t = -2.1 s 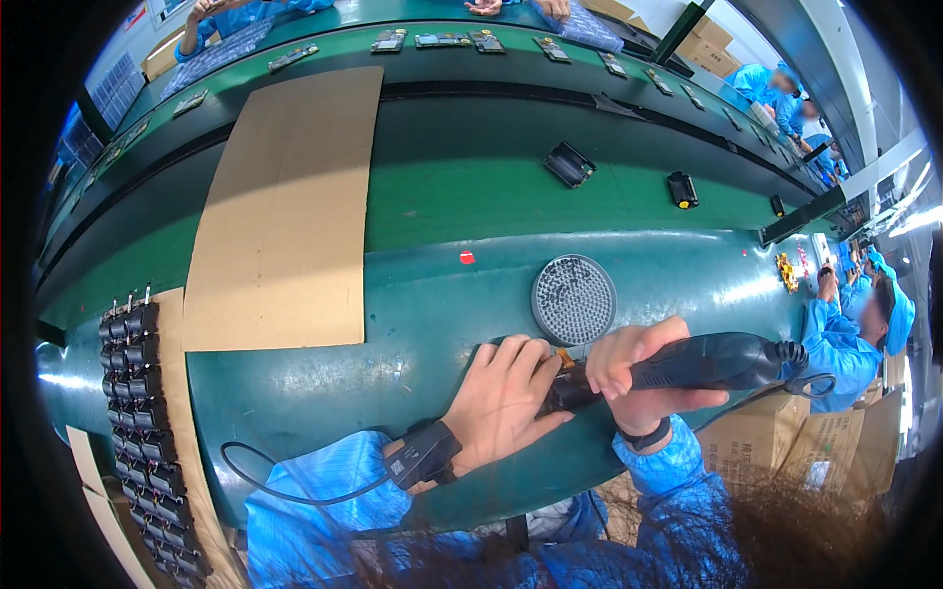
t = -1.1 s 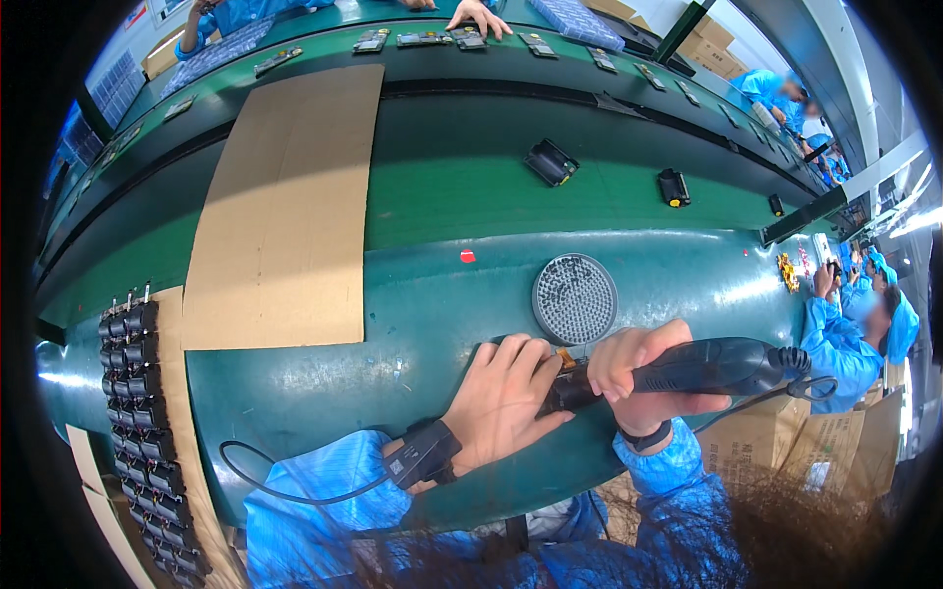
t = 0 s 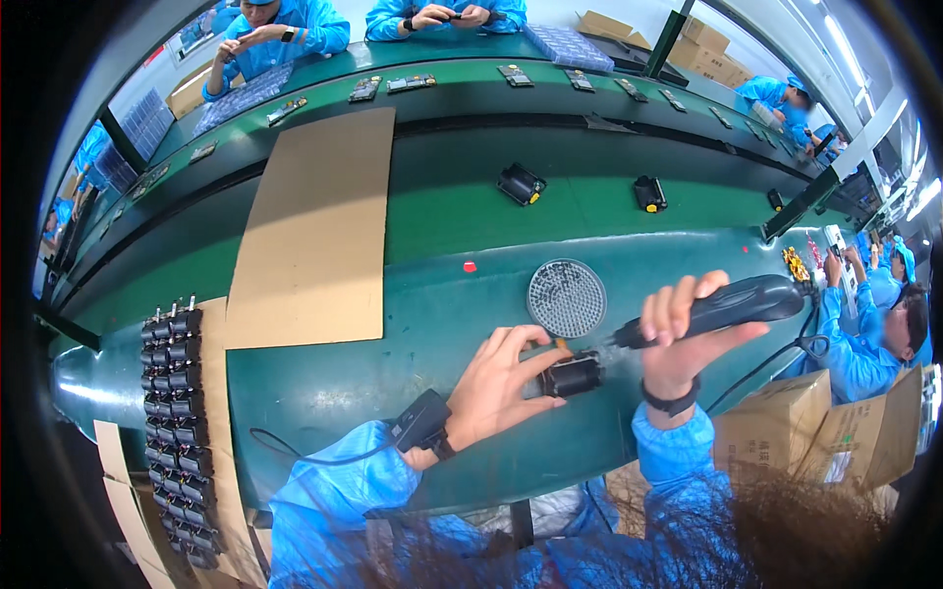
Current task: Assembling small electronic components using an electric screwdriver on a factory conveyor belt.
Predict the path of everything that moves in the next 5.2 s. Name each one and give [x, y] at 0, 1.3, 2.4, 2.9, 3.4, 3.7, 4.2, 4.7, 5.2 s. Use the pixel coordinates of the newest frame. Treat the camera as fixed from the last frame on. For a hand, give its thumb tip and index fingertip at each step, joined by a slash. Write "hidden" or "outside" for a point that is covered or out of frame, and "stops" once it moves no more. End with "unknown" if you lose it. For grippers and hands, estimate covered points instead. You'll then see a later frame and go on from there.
black electric screwdriver: [715, 309] [703, 289] [675, 291] [665, 276] [763, 340] [782, 400] [753, 365] [738, 333] [709, 309]
black plastic component: [569, 377] [234, 588] hidden hidden hidden hidden hidden hidden hidden
black plastic component: [520, 184] [520, 184] [520, 184] [462, 188] [691, 285] [791, 265] stops
black plastic component: [648, 193] [648, 193] [648, 193] [648, 193] [648, 193] [648, 193] [648, 193] [608, 188] [604, 371]
left hand: [556, 405]/[564, 354] outside/[221, 579] [471, 231]/[494, 184] [434, 221]/[443, 182] [637, 310]/[653, 276] [727, 295]/[747, 243] [546, 185]/[580, 154] [543, 214]/[553, 180] [561, 408]/[574, 358]
right hand: [770, 335]/[700, 291] [719, 274]/[704, 267] [672, 300]/[645, 293] [664, 289]/[624, 281] [772, 364]/[725, 318] [790, 427]/[757, 380] [769, 385]/[726, 352] [762, 351]/[709, 319] [723, 317]/[677, 288]

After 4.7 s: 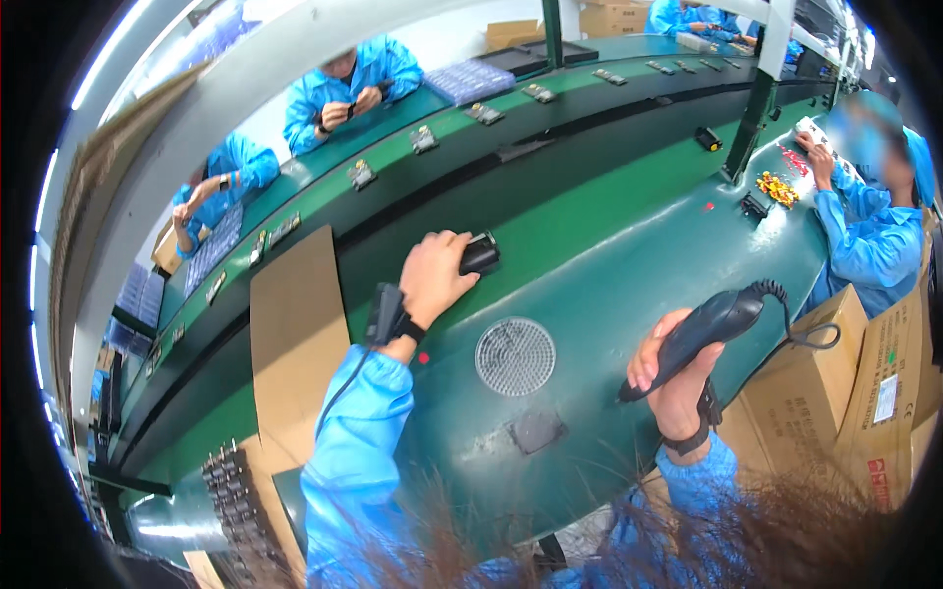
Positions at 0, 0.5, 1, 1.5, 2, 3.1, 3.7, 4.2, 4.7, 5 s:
black electric screwdriver: [697, 336] [648, 326] [644, 326] [595, 307] [568, 314] [573, 326] [618, 381] [603, 383] [619, 357] [559, 328]
black plastic component: [476, 256] [533, 439] [534, 434] [532, 433] [532, 432] [528, 435] stops
left hand: [472, 276]/[468, 240] [536, 462]/[528, 417] stops
right hand: [729, 350]/[661, 328] [660, 335]/[610, 311] [661, 338]/[609, 315] [659, 325]/[555, 309] [620, 328]/[537, 316] [617, 346]/[537, 324] [687, 409]/[575, 379] [654, 432]/[561, 390] [687, 404]/[574, 348] [600, 351]/[530, 322]

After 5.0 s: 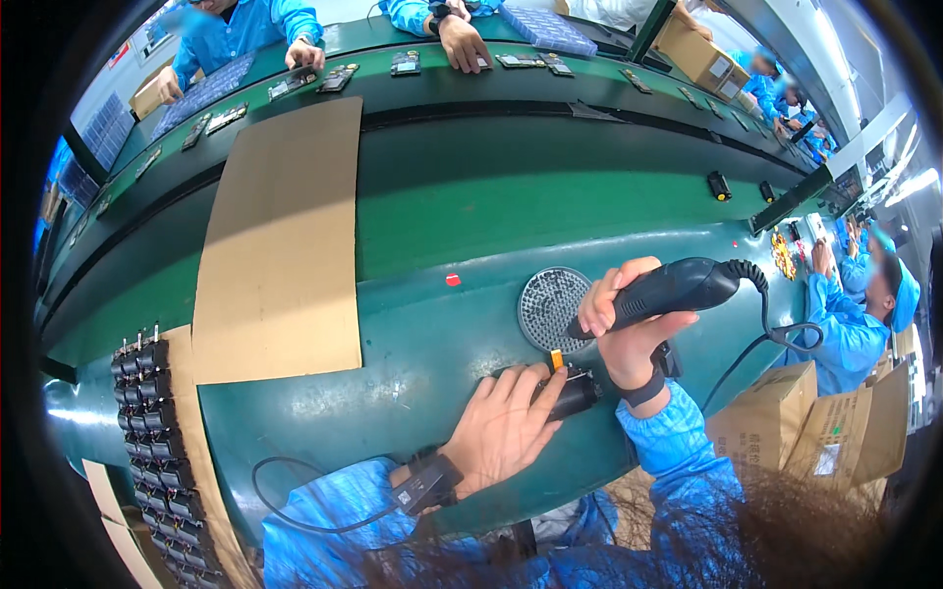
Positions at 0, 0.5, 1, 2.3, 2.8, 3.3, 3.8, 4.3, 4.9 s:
black electric screwdriver: [660, 293] [653, 295] [690, 379] [673, 378] [668, 385] [668, 386] [653, 376] [717, 332] [691, 301]
black plastic component: [569, 396] [567, 397] [555, 401] [554, 402] [554, 402] [554, 402] [551, 403] [564, 399] [535, 401]
right hand: [705, 326]/[618, 278] [696, 331]/[611, 285] [738, 425]/[650, 369] [715, 429]/[620, 372] [715, 439]/[617, 381] [716, 440]/[620, 380] [698, 425]/[602, 372] [765, 362]/[682, 310] [727, 316]/[659, 283]

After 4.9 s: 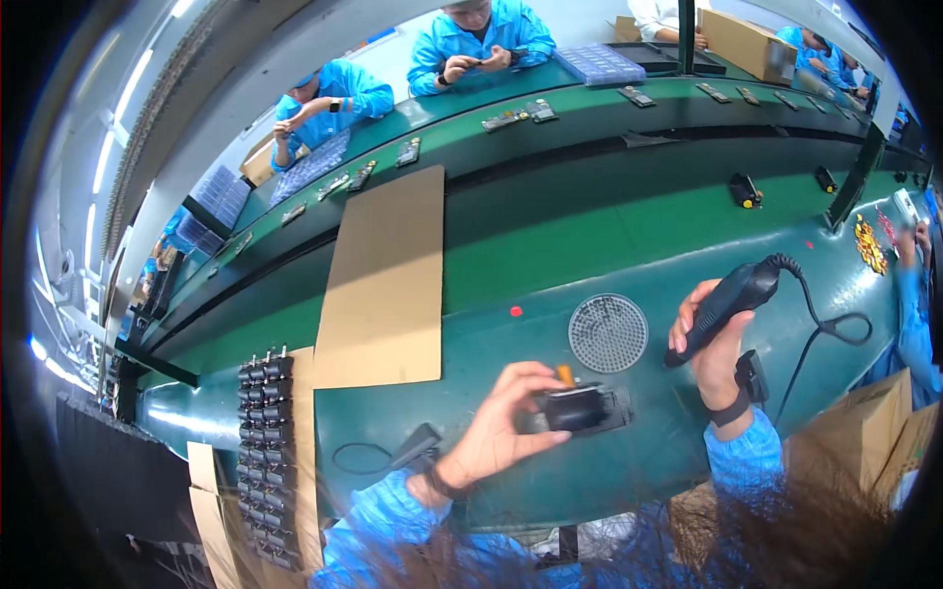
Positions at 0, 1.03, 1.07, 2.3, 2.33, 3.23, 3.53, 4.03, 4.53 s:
black electric screwdriver: [722, 309] [724, 294] [721, 295] [712, 297] [715, 295] [722, 270] [722, 268] [717, 267] [712, 264]
black plastic component: [573, 409] [312, 368] [306, 365] [295, 358] stops
left hand: [559, 438]/[560, 389] [338, 376]/[310, 354] [328, 373]/[302, 354] [358, 361]/[339, 335] [383, 359]/[367, 330] [525, 363]/[516, 339] stops
right hand: [756, 320]/[694, 295] [753, 279]/[705, 283] [750, 278]/[702, 282] [717, 302]/[682, 288] [715, 300]/[685, 287] [723, 244]/[703, 261] [723, 243]/[704, 261] [717, 239]/[700, 260] [710, 237]/[695, 259]

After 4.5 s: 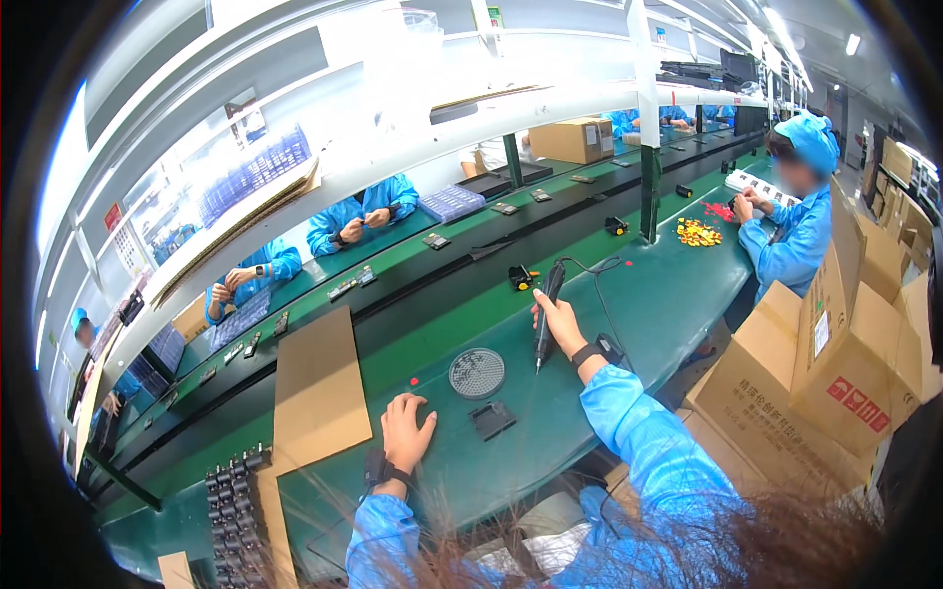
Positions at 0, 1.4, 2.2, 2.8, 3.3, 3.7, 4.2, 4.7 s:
black electric screwdriver: [548, 309] [559, 301] [566, 298] [566, 301] [555, 300] [552, 299] [524, 314] [522, 315]
black plastic component: [520, 277] [520, 277] [438, 340] [496, 405] [498, 410] [496, 406] [501, 414] [499, 413]
left hand: [433, 418]/[422, 405] [484, 308]/[489, 283] [454, 387]/[436, 351] [515, 433]/[494, 409] [500, 459]/[491, 416] [503, 443]/[493, 405] [502, 445]/[495, 410] unknown
right hand: [537, 292]/[536, 312] [542, 298]/[544, 299] [552, 289]/[554, 292] [553, 291]/[555, 293] [551, 301]/[536, 303] [577, 285]/[540, 294] [555, 308]/[509, 321] [548, 307]/[509, 324]

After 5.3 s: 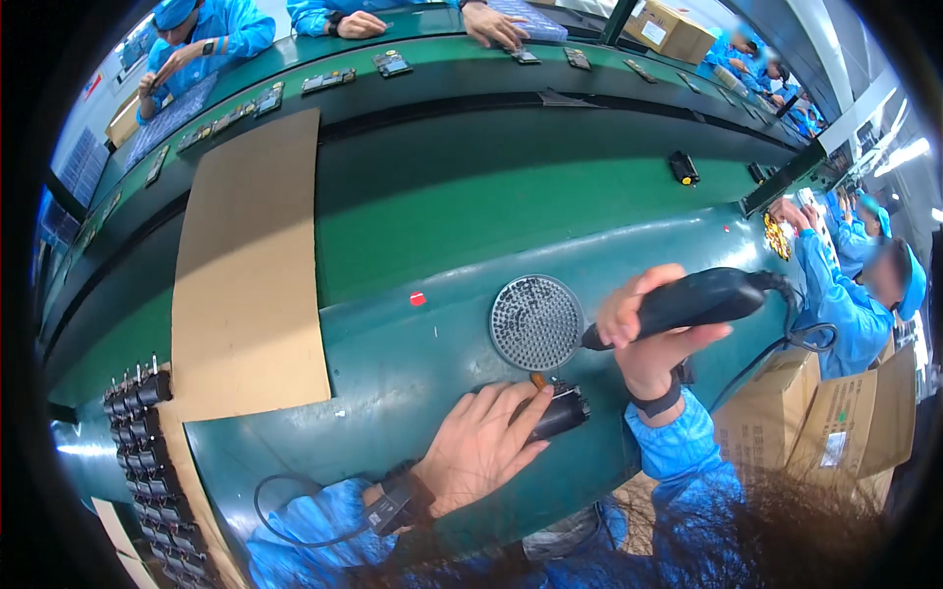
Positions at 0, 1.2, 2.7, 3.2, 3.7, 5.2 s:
black electric screwdriver: [681, 305] [694, 372] [685, 292] [679, 291] [680, 301] [669, 383]
right hand: [736, 340]/[637, 294] [761, 412]/[654, 368] [748, 322]/[652, 275] [744, 319]/[645, 280] [745, 340]/[647, 281] [739, 422]/[625, 378]

